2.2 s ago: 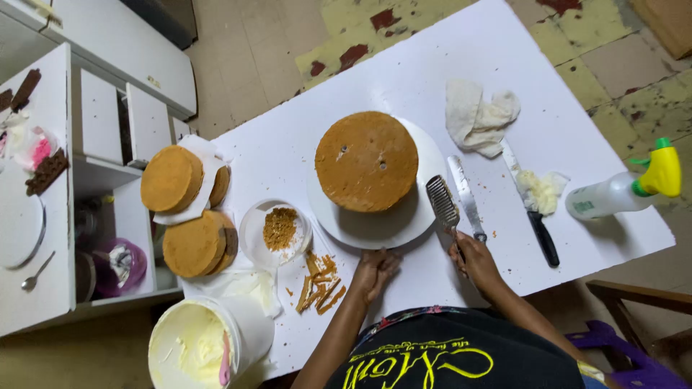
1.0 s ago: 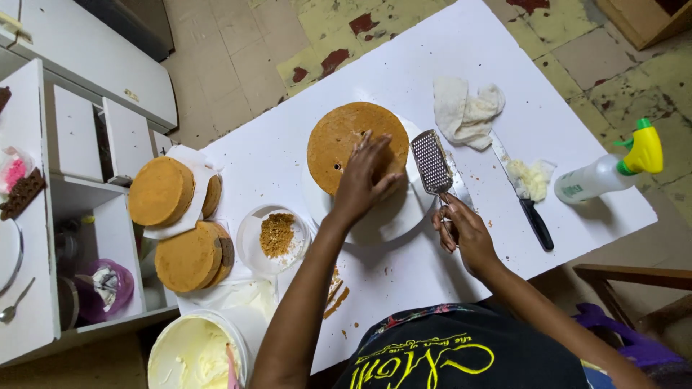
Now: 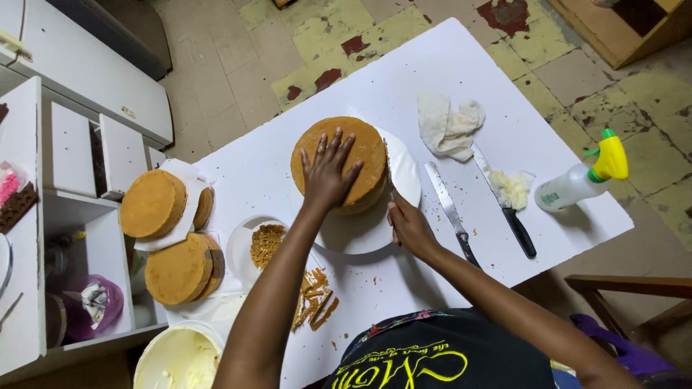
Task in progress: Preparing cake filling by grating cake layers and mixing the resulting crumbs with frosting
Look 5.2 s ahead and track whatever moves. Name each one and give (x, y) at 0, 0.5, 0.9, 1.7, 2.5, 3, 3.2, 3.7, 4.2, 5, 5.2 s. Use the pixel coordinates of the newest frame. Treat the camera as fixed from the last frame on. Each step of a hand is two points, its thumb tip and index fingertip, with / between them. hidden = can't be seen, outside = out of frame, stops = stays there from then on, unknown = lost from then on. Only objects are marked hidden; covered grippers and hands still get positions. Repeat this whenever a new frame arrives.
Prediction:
metal hand grater: (389, 175) (380, 163) (385, 180) (395, 160) (388, 145) (408, 155) (398, 151) (416, 183) (413, 148) (415, 210) (411, 222)
tall stacked layer cake: (339, 165) (334, 170) (334, 176) (347, 173) (349, 175) (354, 166) (356, 164) (347, 161) (337, 170) (354, 180) (350, 170)
left hand: (361, 161)/(354, 135) (375, 166)/(366, 136) (379, 161)/(364, 132) (387, 170)/(384, 136) (385, 160)/(378, 132) (396, 159)/(392, 123) (393, 166)/(394, 135) (324, 130)/(302, 118) (324, 234)/(321, 242) (329, 258)/(342, 251) (335, 255)/(356, 244)
right hand: (392, 204)/(391, 190) (389, 190)/(387, 178) (391, 208)/(389, 194) (400, 193)/(400, 178) (398, 175)/(394, 166) (410, 187)/(408, 179) (404, 183)/(401, 175) (421, 227)/(416, 209) (438, 165)/(433, 173) (442, 225)/(447, 235) (440, 238)/(444, 248)

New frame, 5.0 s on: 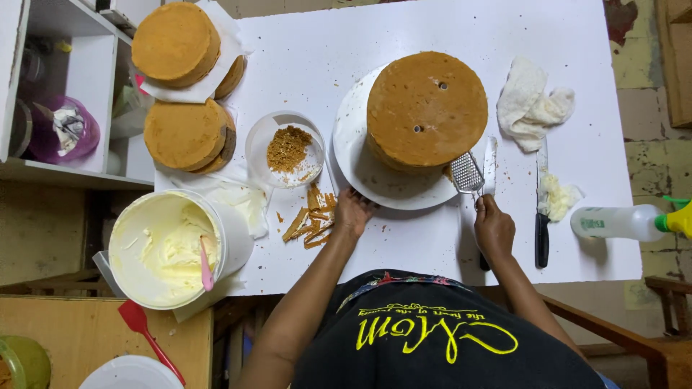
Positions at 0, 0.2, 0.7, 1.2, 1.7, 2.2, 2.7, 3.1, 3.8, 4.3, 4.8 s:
metal hand grater: (467, 175) (459, 185) (415, 216) (350, 174) (302, 146) (319, 151) (375, 215) (441, 225) (432, 224) stops
tall stacked layer cake: (425, 115) (437, 104) stops
pile of cake trimming strips: (313, 218) (313, 218) (313, 218) (313, 218) (313, 218) (313, 218) (313, 218) (313, 218) (322, 213) (311, 219) (293, 206)
left hand: (348, 185)/(362, 184) (355, 185)/(378, 183) (400, 196)/(410, 202) (283, 146)/(293, 130) (288, 184)/(288, 154) (288, 182)/(270, 161) (291, 198)/(267, 175) (323, 253)/(299, 209) (317, 241)/(315, 220) (304, 236)/(294, 223) (297, 208)/(289, 190)
right hand: (481, 201)/(479, 212) (473, 212)/(471, 223) (438, 241)/(438, 246) (379, 202)/(371, 205) (321, 188)/(320, 179) (336, 195)/(338, 184) (397, 246)/(397, 240) (468, 244)/(467, 241) (367, 235)/(355, 221) (329, 213)/(321, 199) (310, 195)/(304, 192)

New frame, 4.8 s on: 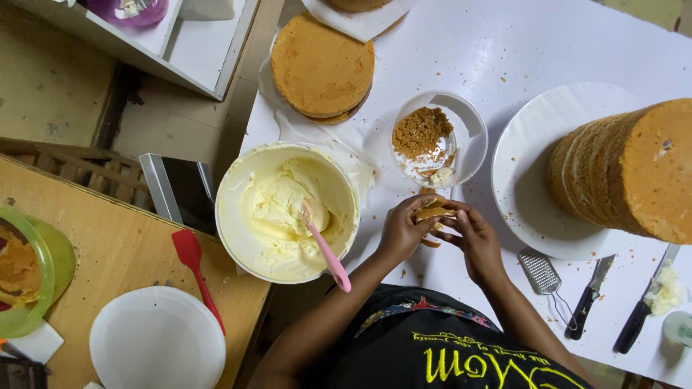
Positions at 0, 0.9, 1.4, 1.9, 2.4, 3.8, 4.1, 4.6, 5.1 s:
pile of cake trimming strips: (434, 215) (433, 216) (438, 219) (439, 226) (429, 227) (433, 228) (445, 158) (435, 144) (435, 144)
left hand: (439, 219)/(437, 196) (420, 215)/(428, 206) (428, 247)/(446, 193) (430, 242)/(442, 227) (402, 245)/(405, 215) (427, 238)/(430, 223) (457, 185)/(447, 145) (413, 251)/(422, 230) (444, 204)/(456, 199)
right hand: (460, 212)/(446, 202) (441, 139)/(439, 123) (438, 135)/(440, 123) (435, 137)/(436, 120) (430, 134)/(439, 116) (435, 243)/(440, 221) (463, 169)/(462, 145) (439, 220)/(439, 210) (466, 199)/(468, 192)

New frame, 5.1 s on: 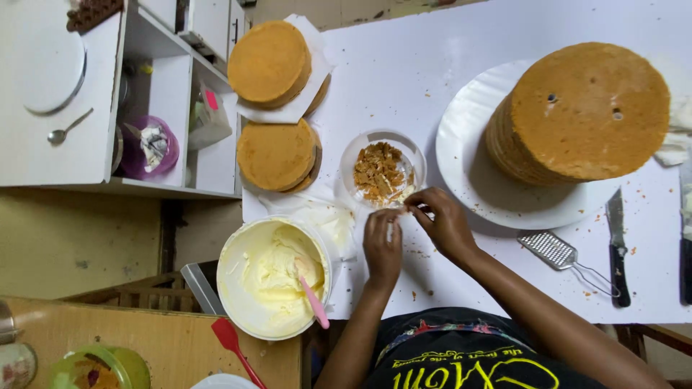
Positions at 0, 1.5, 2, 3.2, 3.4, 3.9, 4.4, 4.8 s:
clear plastic crumb bowl: (383, 170) (399, 216) (408, 216) (403, 218) (400, 218) (401, 215) (403, 218) (409, 216)
left hand: (396, 220)/(401, 214) (383, 262)/(354, 252) (386, 257)/(358, 236) (383, 263)/(348, 241) (382, 262)/(347, 244) (383, 261)/(346, 245) (383, 260)/(351, 242) (389, 263)/(356, 239)
right hand: (411, 210)/(409, 204) (413, 236)/(401, 218) (394, 216)/(394, 210) (388, 227)/(388, 219) (390, 219)/(385, 214) (391, 224)/(390, 221) (396, 219)/(382, 214) (369, 240)/(366, 230)

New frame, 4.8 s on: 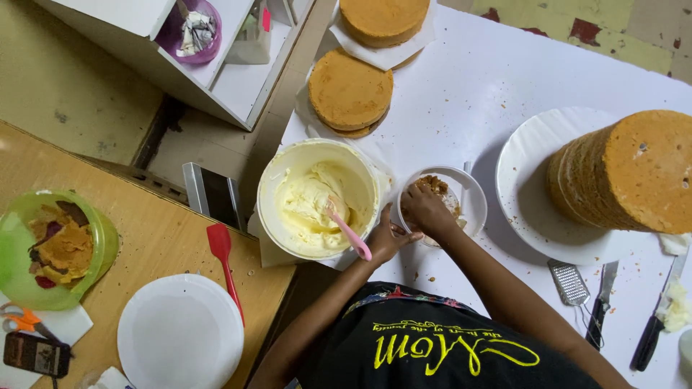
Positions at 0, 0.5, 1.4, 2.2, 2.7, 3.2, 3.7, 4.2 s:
left hand: (420, 236)/(390, 204) (421, 234)/(392, 200) (406, 239)/(379, 210) (398, 240)/(374, 211) (403, 233)/(381, 205) (402, 241)/(379, 215) (396, 245)/(373, 222) (399, 244)/(378, 222)
right hand: (402, 210)/(403, 200) (425, 203)/(432, 195) (434, 203)/(435, 197) (412, 192)/(407, 200) (425, 201)/(428, 201) (426, 206)/(431, 213) (438, 201)/(445, 207) (441, 198)/(447, 201)

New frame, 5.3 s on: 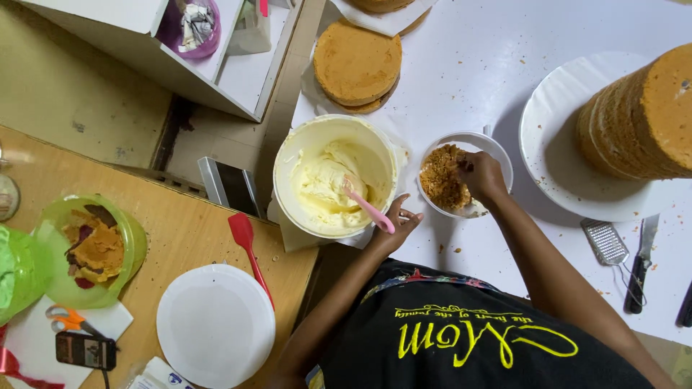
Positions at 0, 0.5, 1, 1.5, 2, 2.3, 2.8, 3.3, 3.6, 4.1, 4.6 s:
left hand: (420, 215)/(406, 197) (429, 215)/(415, 193) (421, 212)/(409, 195) (424, 207)/(410, 190) (420, 212)/(407, 196) (421, 212)/(408, 196) (420, 211)/(408, 195) (418, 212)/(405, 196) (419, 212)/(406, 195) (429, 199)/(411, 188) (451, 231)/(424, 205)
right hand: (459, 173)/(460, 168) (466, 173)/(463, 166) (464, 176)/(464, 178) (463, 176)/(464, 171) (460, 167)/(456, 159) (451, 166)/(447, 158) (460, 172)/(459, 168) (453, 174)/(444, 170) (461, 171)/(460, 170) stops

